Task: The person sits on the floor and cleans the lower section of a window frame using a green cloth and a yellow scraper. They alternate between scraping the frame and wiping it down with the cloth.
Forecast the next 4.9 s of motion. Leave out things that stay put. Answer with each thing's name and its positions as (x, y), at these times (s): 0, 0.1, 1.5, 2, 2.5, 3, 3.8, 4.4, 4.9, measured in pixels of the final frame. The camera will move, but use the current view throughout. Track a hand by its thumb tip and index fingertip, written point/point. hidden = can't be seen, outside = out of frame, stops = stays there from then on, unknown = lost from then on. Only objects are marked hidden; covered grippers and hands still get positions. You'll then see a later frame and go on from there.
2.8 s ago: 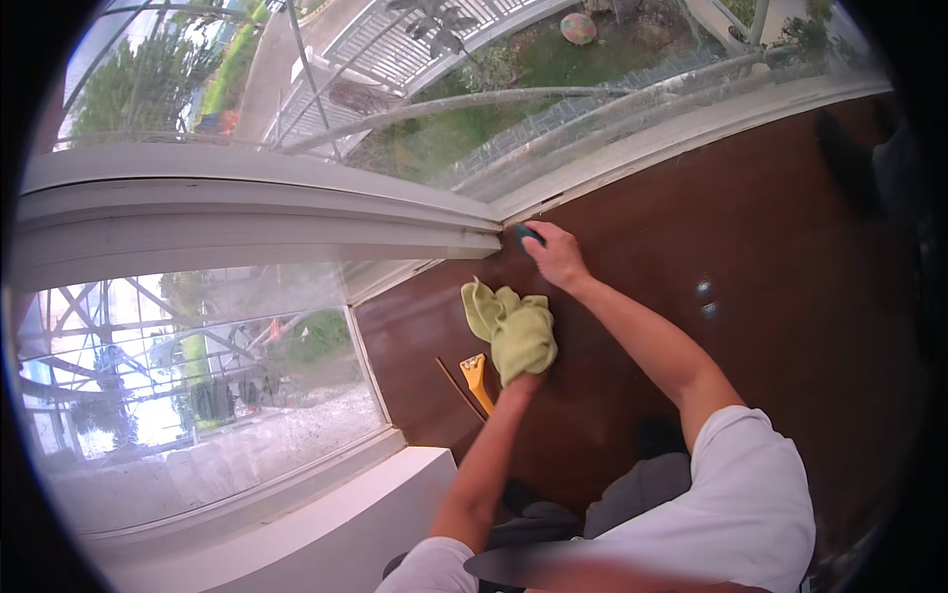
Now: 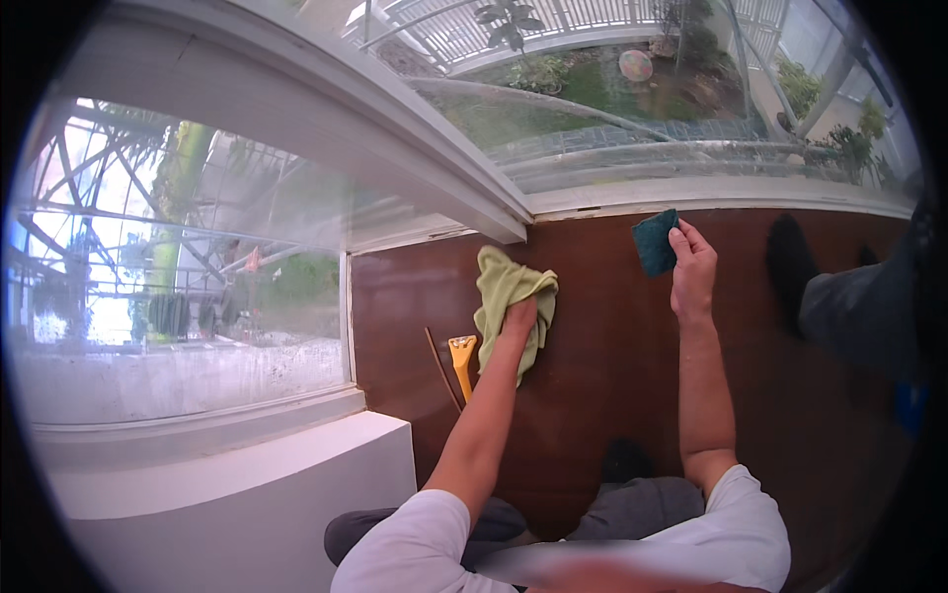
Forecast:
light green cloth: (512, 294) (513, 288) (528, 375) (530, 376) (530, 375) (531, 374) (502, 227) (549, 301) (545, 303)
dark green scouring pad: (655, 242) (651, 242) (526, 250) (518, 235) (546, 243) (544, 245) (637, 215) (487, 214) (469, 180)
left hand: (536, 283)/(530, 277) (538, 269)/(531, 258) (564, 349)/(549, 339) (566, 350)/(552, 340) (565, 349)/(551, 338) (566, 349)/(550, 338) (511, 183)/(488, 186) (551, 279)/(548, 286) (547, 279)/(546, 284)
right hand: (679, 228)/(673, 214) (667, 228)/(661, 215) (513, 234)/(542, 221) (505, 226)/(541, 220) (540, 236)/(555, 219) (531, 239)/(553, 218) (634, 198)/(657, 199) (465, 192)/(494, 186) (453, 175)/(488, 176)

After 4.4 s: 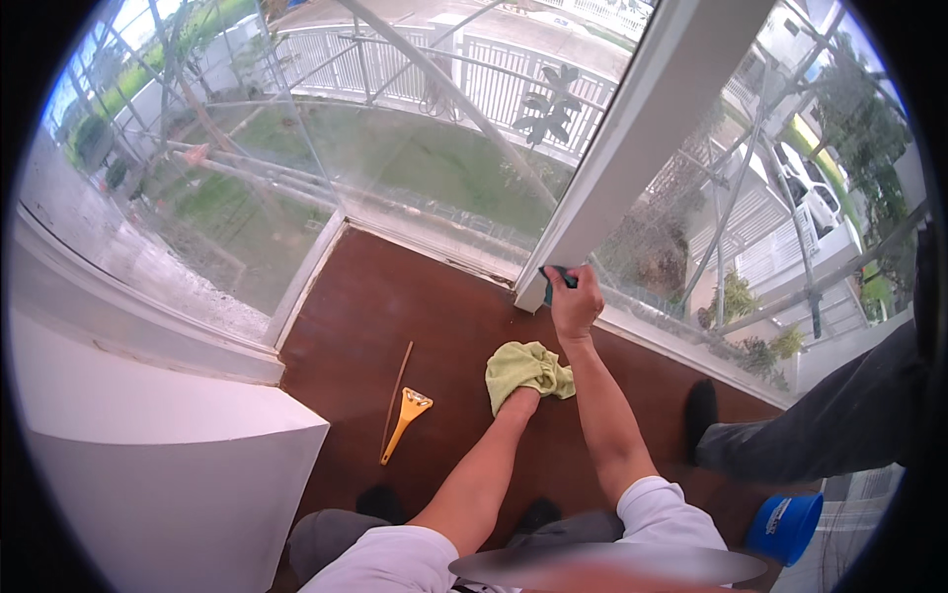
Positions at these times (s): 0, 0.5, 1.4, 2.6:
light green cloth: (527, 371) (527, 371) (528, 371) (587, 179)
dark green scouring pad: (557, 283) (578, 254) (563, 271) (678, 323)
left hand: (541, 354)/(530, 359) (542, 353)/(534, 356) (541, 354)/(533, 357) (667, 206)/(643, 171)
right hand: (552, 257)/(577, 268) (570, 243)/(593, 261) (561, 246)/(585, 261) (691, 305)/(700, 331)

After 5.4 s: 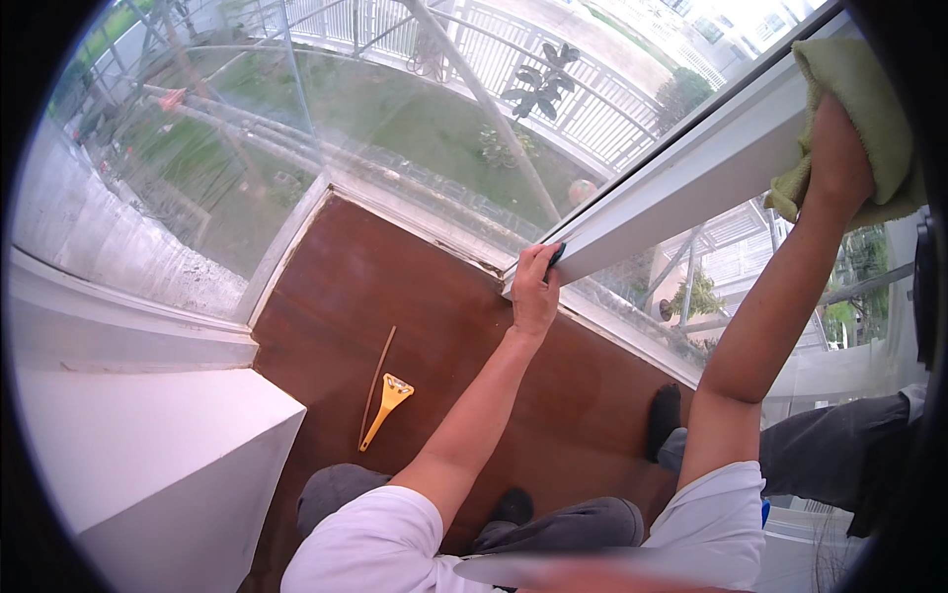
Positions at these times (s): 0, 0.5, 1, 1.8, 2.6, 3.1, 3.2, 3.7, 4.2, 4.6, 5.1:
light green cloth: hidden (862, 132) (846, 138) (583, 273) (542, 298) (649, 251) (642, 253) (565, 334) (499, 275) (510, 268) (511, 261)
dark green scouring pad: (554, 258) (552, 246) (547, 250) (441, 268) (426, 270) (473, 370) (483, 372) stops
left hand: (548, 266)/(555, 242) (562, 238)/(558, 230) (547, 253)/(541, 247) (444, 259)/(437, 257) (432, 272)/(427, 267) (516, 357)/(510, 344) (554, 367)/(550, 348) (577, 301)/(571, 283) (539, 254)/(533, 238) (538, 265)/(539, 256) (534, 253)/(539, 242)

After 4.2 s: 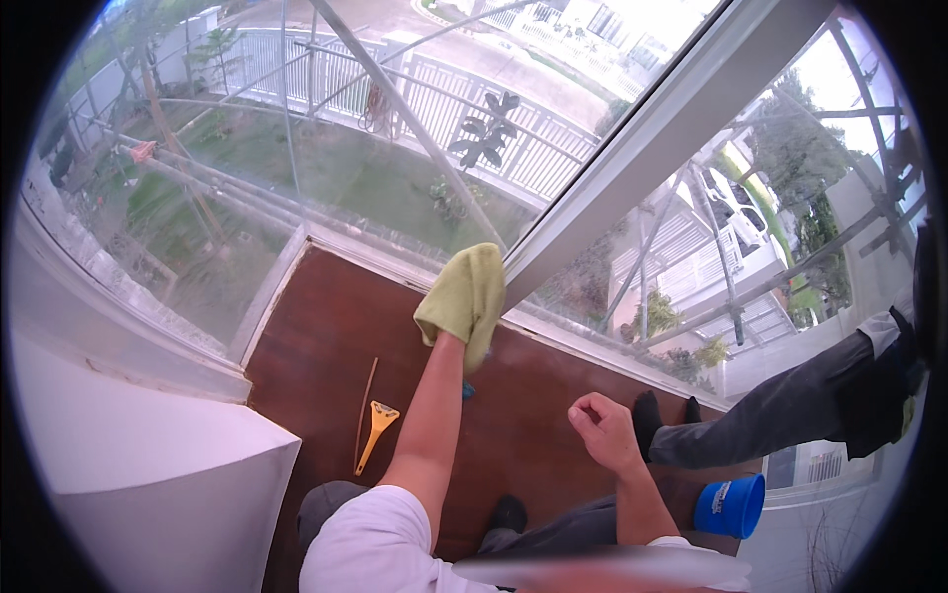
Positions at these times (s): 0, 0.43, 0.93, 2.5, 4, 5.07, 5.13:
light green cloth: (464, 299) (472, 294) (472, 289) (556, 104) (461, 311) (468, 303) (474, 296)
left hand: (495, 278)/(489, 265) (496, 289)/(496, 281) (491, 281)/(494, 270) (554, 172)/(555, 157) (486, 295)/(485, 294) (487, 294)/(490, 282) (492, 290)/(496, 276)
right hand: (574, 411)/(576, 412) (618, 399)/(619, 402) (626, 396)/(627, 402) (628, 387)/(629, 393) (623, 378)/(625, 385) stops

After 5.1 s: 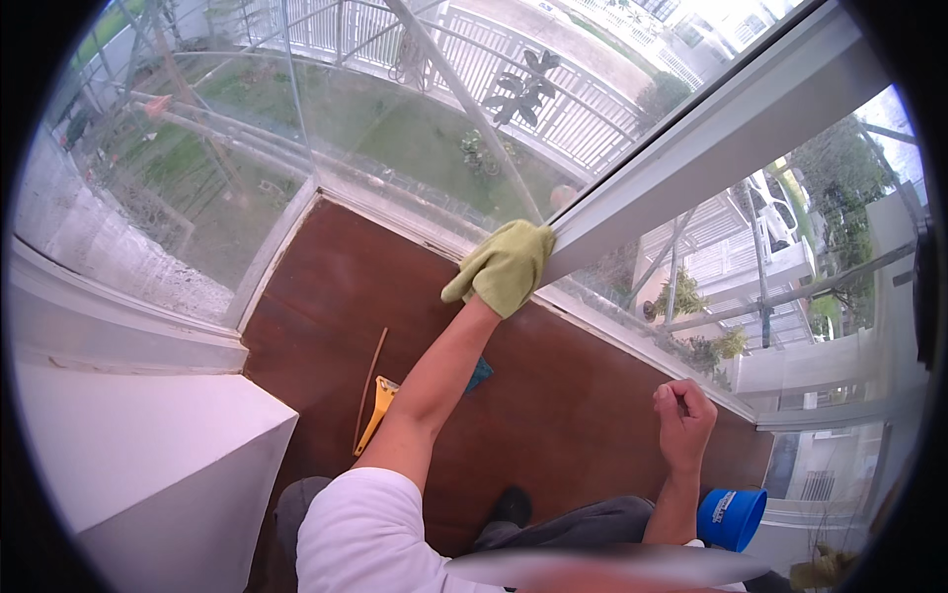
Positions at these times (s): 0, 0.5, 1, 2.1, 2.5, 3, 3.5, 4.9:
light green cloth: (504, 267) (499, 265) (499, 264) (521, 252) (519, 249) (511, 273) (477, 291) (475, 287)
left hand: (525, 262)/(531, 247) (537, 249)/(539, 249) (534, 256)/(533, 253) (549, 241)/(553, 227) (555, 245)/(552, 235) (537, 252)/(543, 251) (503, 285)/(502, 280) (494, 294)/(500, 277)
right hand: (663, 388)/(663, 395) (666, 396)/(667, 403) (666, 405)/(669, 411) (658, 393)/(660, 399) (657, 391)/(659, 396) (646, 379)/(648, 384) (629, 368)/(632, 373) (635, 380)/(638, 383)

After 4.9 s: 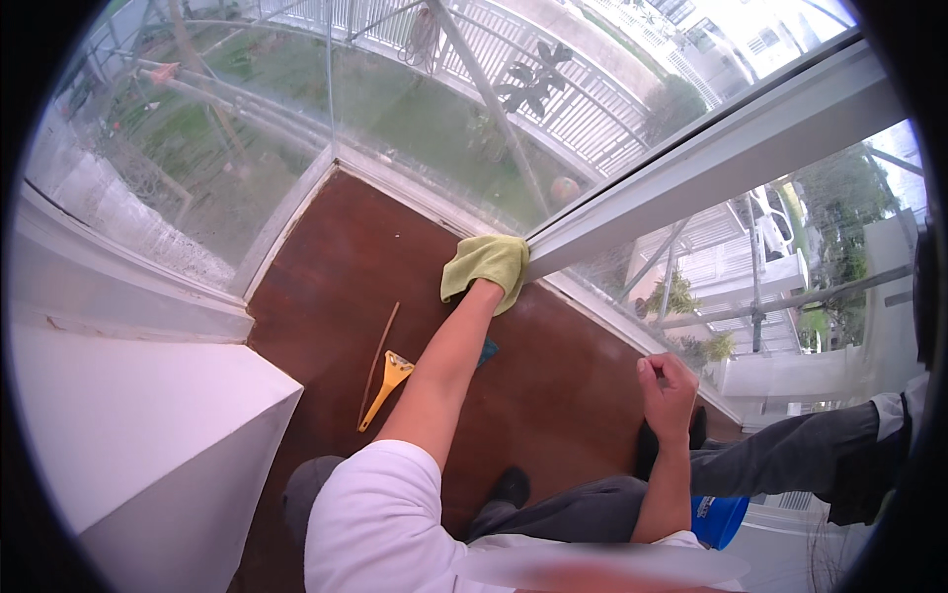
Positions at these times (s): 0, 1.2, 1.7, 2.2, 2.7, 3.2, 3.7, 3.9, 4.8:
light green cloth: (487, 267) (475, 278) (478, 267) (473, 268) (462, 274) (460, 271) (459, 293) (460, 317) (496, 327)
dark green scouring pad: (486, 350) (486, 350) (486, 350) (486, 350) (486, 350) (486, 350) (468, 346) (558, 343) (637, 349)
left hand: (506, 275)/(513, 259) (500, 281)/(496, 276) (503, 262)/(501, 260) (493, 275)/(490, 268) (487, 276)/(483, 274) (482, 274)/(476, 275) (484, 281)/(479, 272) (476, 311)/(480, 295) (520, 328)/(516, 325)
right hand: (645, 363)/(648, 366) (655, 364)/(659, 369) (662, 369)/(664, 374) (638, 353)/(640, 357) (654, 368)/(656, 373) (580, 386)/(579, 384) (468, 367)/(469, 352) (553, 353)/(559, 351) (625, 354)/(625, 350)

